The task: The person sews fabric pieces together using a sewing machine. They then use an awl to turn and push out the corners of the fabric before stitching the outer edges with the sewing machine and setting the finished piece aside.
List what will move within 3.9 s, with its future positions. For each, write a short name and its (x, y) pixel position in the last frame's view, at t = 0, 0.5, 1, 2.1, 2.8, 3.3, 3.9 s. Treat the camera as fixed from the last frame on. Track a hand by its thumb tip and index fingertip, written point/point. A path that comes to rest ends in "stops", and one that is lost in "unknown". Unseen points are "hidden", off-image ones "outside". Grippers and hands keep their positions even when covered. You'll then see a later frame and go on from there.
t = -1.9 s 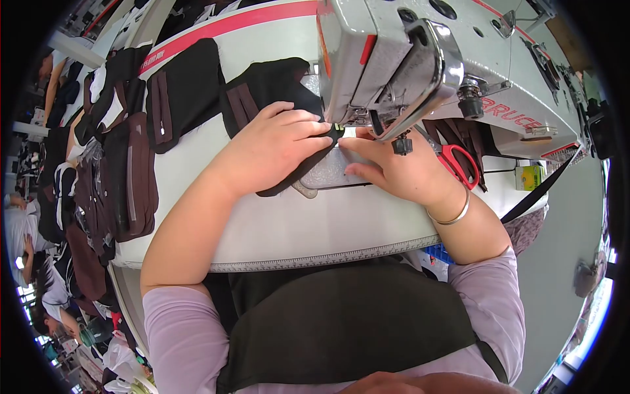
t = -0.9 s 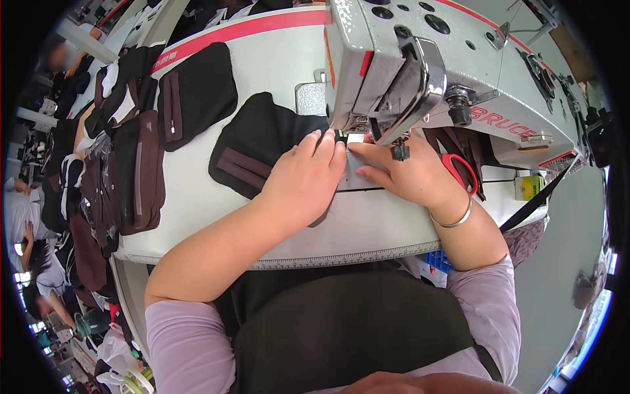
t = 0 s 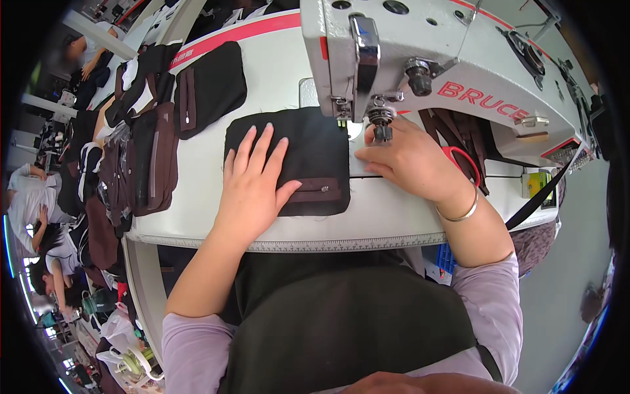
black fabric panel with brown zipper: (288, 162) (293, 161) (292, 162) (282, 138) (288, 135) (287, 134) (284, 110)
left hand: (292, 183)/(278, 140) (302, 201)/(329, 189) (309, 207)/(335, 198) (309, 175)/(335, 163) (309, 180)/(333, 174) (302, 179)/(331, 177) (303, 150)/(329, 147)
right hand: (374, 170)/(366, 153) (372, 181)/(361, 170) (374, 211)/(365, 204) (373, 177)/(356, 164) (369, 184)/(355, 170) (371, 189)/(354, 173) (367, 159)/(350, 143)

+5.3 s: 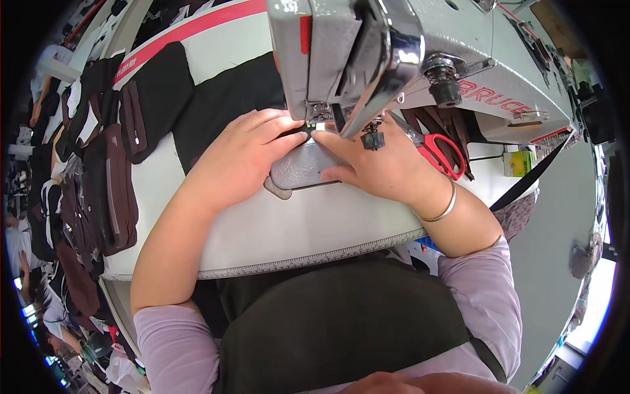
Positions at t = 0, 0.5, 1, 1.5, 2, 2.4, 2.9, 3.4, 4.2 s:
black fabric panel with brown zipper: (241, 110) (234, 119) (236, 148) (239, 162) (246, 171) (252, 178) (264, 184) (265, 180) (254, 172)
left hand: (270, 153)/(297, 136) (267, 153)/(292, 140) (271, 152)/(293, 135) (275, 159)/(298, 141) (280, 164)/(297, 143) (295, 180)/(304, 143) (306, 190)/(304, 142) (310, 202)/(309, 152) (298, 192)/(296, 146)
right hand: (332, 179)/(319, 136) (326, 175)/(313, 139) (327, 166)/(316, 134) (326, 168)/(316, 138) (329, 172)/(317, 144) (330, 169)/(318, 140) (329, 180)/(319, 159) (337, 187)/(327, 173) (336, 181)/(323, 159)

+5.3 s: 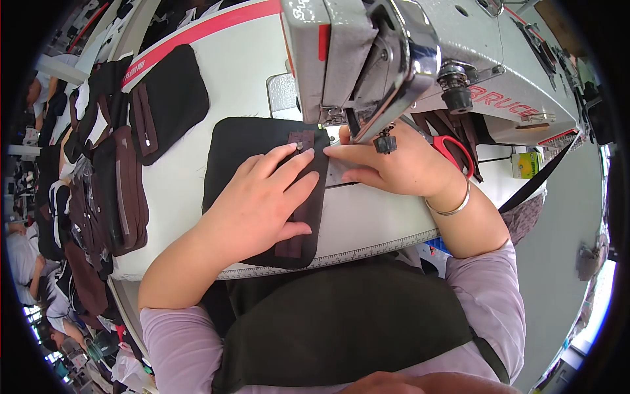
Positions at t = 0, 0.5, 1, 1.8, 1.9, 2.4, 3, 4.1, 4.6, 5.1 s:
black fabric panel with brown zipper: (266, 190) (271, 182) (270, 183) (269, 181) (270, 181) (274, 179) (275, 169) (268, 223) (264, 249) (270, 331)
left hand: (302, 225)/(311, 177) (313, 211)/(314, 160) (312, 210)/(313, 160) (308, 210)/(311, 161) (311, 210)/(314, 160) (317, 207)/(320, 164) (316, 195)/(318, 155) (265, 210)/(260, 179) (237, 222)/(217, 219) (257, 326)/(252, 316)
right hand: (354, 180)/(333, 153) (352, 179)/(331, 149) (353, 176)/(331, 146) (347, 176)/(330, 146) (348, 175)/(330, 145) (349, 179)/(335, 156) (348, 175)/(337, 156) (360, 182)/(345, 164) (510, 88)/(514, 23) unknown

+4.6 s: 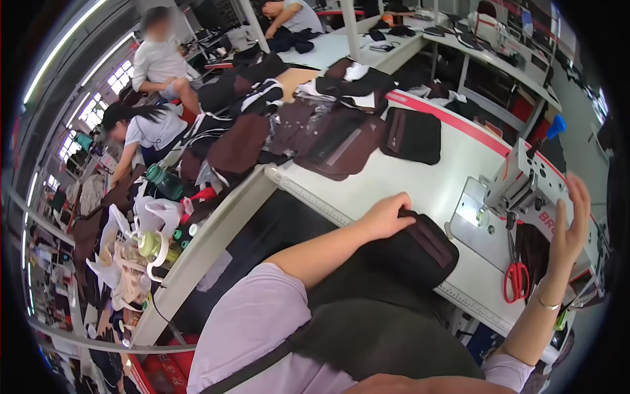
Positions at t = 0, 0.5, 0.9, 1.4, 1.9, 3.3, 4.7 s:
black fabric panel with brown zipper: (408, 248) (395, 279) (397, 295) (404, 307) (406, 305) (401, 294) (403, 295)
blue-handled awl: (552, 132) (559, 119) (439, 282) (441, 299) (446, 300) (412, 311) (411, 313)
left hand: (412, 222)/(404, 211) (398, 267)/(396, 261) (395, 282)/(398, 276) (399, 290)/(408, 284) (397, 277)/(407, 280) (394, 273)/(399, 278) (396, 277)/(398, 281)
right hand: (552, 207)/(558, 187) (544, 126)/(543, 120) (422, 281)/(430, 269) (422, 295)/(431, 293) (424, 300)/(435, 297) (406, 317)/(399, 313) (402, 319)/(398, 315)

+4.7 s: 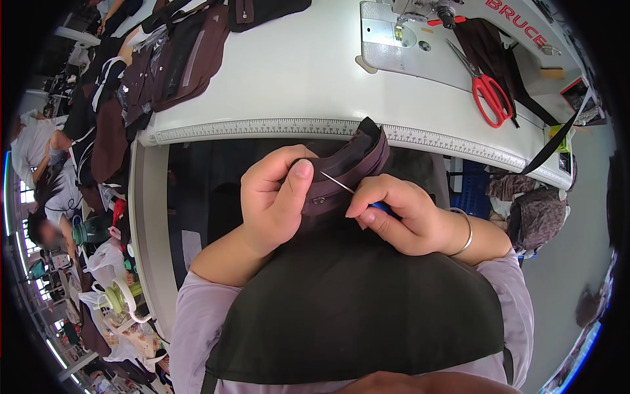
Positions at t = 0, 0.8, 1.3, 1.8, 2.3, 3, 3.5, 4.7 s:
black fabric panel with brown zipper: (337, 182) (336, 185) (337, 185) (336, 186) (336, 187) (336, 187) (340, 182) (356, 187)
blue-handled awl: (367, 201) (368, 203) (368, 203) (370, 204) (373, 204) (369, 204) (372, 201) (486, 170)
left hand: (306, 162)/(319, 166) (311, 171)/(321, 172) (307, 176)/(319, 166) (310, 167)/(323, 171) (308, 167)/(322, 175) (311, 172)/(322, 176) (320, 165)/(332, 173) (340, 179)/(333, 184)

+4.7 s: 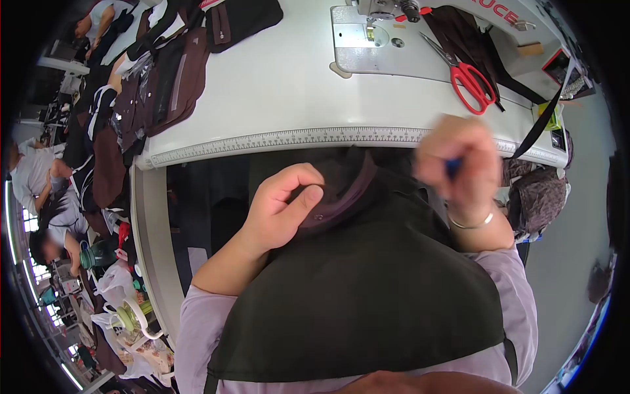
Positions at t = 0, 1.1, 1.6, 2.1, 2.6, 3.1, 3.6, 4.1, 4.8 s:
black fabric panel with brown zipper: (337, 192) (329, 182) (329, 181) hidden hidden hidden (331, 182) (333, 189) (338, 196)
blue-handled awl: (455, 162) (367, 196) (367, 196) (368, 196) (367, 196) (367, 197) (371, 196) (435, 151) (380, 177)
left hand: (320, 186)/(315, 191) (306, 171)/(319, 162) (309, 173)/(322, 163) unknown
right hand: (478, 163)/(434, 148) (350, 187)/(346, 213) unknown

